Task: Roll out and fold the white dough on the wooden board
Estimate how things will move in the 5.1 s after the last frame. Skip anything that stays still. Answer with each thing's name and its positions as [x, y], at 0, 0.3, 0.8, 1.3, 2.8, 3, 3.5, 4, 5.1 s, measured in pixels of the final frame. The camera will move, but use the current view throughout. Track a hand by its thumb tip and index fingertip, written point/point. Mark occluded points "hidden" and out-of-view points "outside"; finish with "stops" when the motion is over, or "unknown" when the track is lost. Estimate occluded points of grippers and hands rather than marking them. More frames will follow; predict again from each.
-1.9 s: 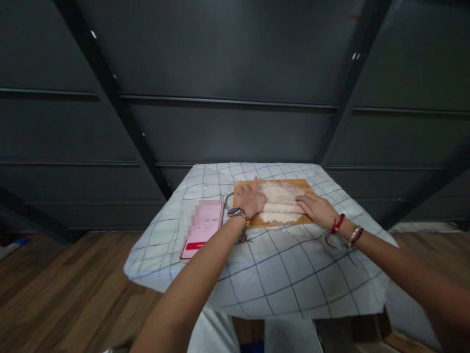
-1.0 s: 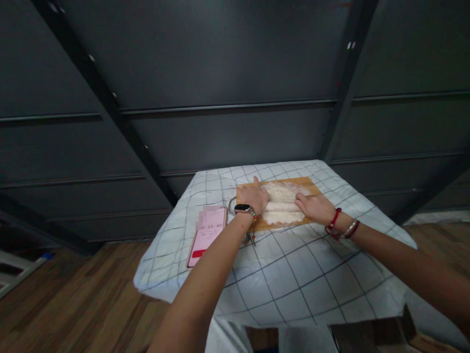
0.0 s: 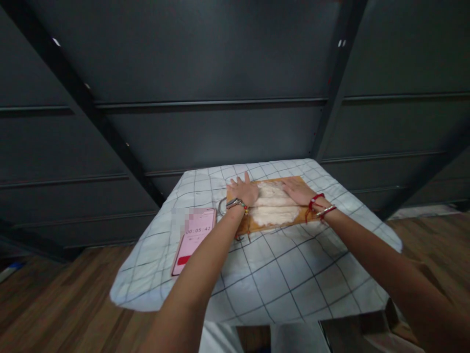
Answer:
wooden rolling pin: [272, 202] [275, 211] [278, 221] [272, 215] [274, 201] stops
left hand: [255, 189]/[247, 177] [258, 205]/[255, 190] [262, 216]/[260, 195] [254, 201]/[254, 187] [266, 228]/[265, 189] [269, 227]/[266, 186] [274, 227]/[269, 187] [276, 224]/[271, 185] [275, 225]/[271, 183]
right hand: [283, 193]/[275, 188] [289, 215]/[286, 204] [296, 225]/[293, 213] [287, 209]/[279, 197] [290, 223]/[278, 204] [287, 222]/[280, 207] [288, 225]/[279, 213] [286, 221]/[281, 210] [284, 219]/[283, 211]

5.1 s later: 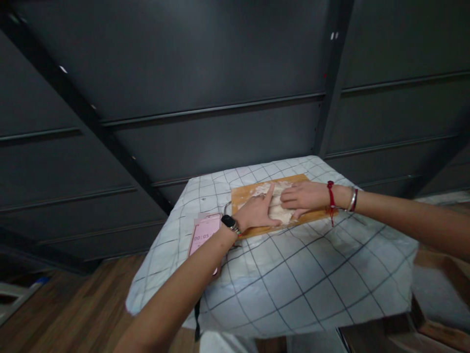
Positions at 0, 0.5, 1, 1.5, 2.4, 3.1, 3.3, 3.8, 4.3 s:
white dough: [280, 211] [279, 212] [277, 211] [275, 211] [280, 209] [280, 209] [280, 209] [271, 211] [270, 213]
left hand: [281, 224]/[273, 182] [284, 227]/[274, 183] [271, 221]/[267, 182] [271, 219]/[268, 184] [272, 211]/[264, 179] [268, 206]/[262, 178] [266, 203]/[260, 177] [261, 199]/[261, 180] [262, 199]/[263, 181]
right hand: [289, 218]/[288, 210] [284, 212]/[286, 212] [278, 218]/[281, 215] [279, 216]/[282, 214] [281, 180]/[279, 177] [274, 187]/[271, 189] [280, 201]/[269, 192] [280, 223]/[271, 218] [275, 220]/[275, 217]

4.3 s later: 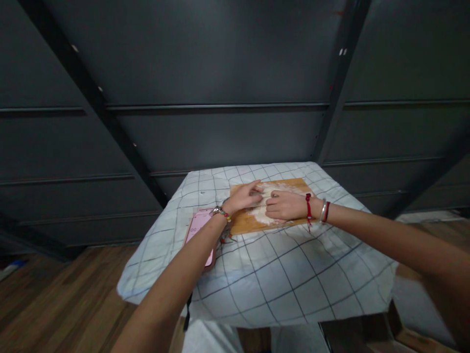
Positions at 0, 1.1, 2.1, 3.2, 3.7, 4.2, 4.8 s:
white dough: [267, 212] [264, 213] [265, 214] [269, 212] [271, 210] [282, 207] [288, 205]
right hand: [272, 219]/[272, 216] [267, 218]/[264, 218] [261, 220]/[257, 217] [276, 215]/[270, 216] [277, 217]/[275, 208] [286, 207]/[289, 201] [286, 210]/[282, 205]

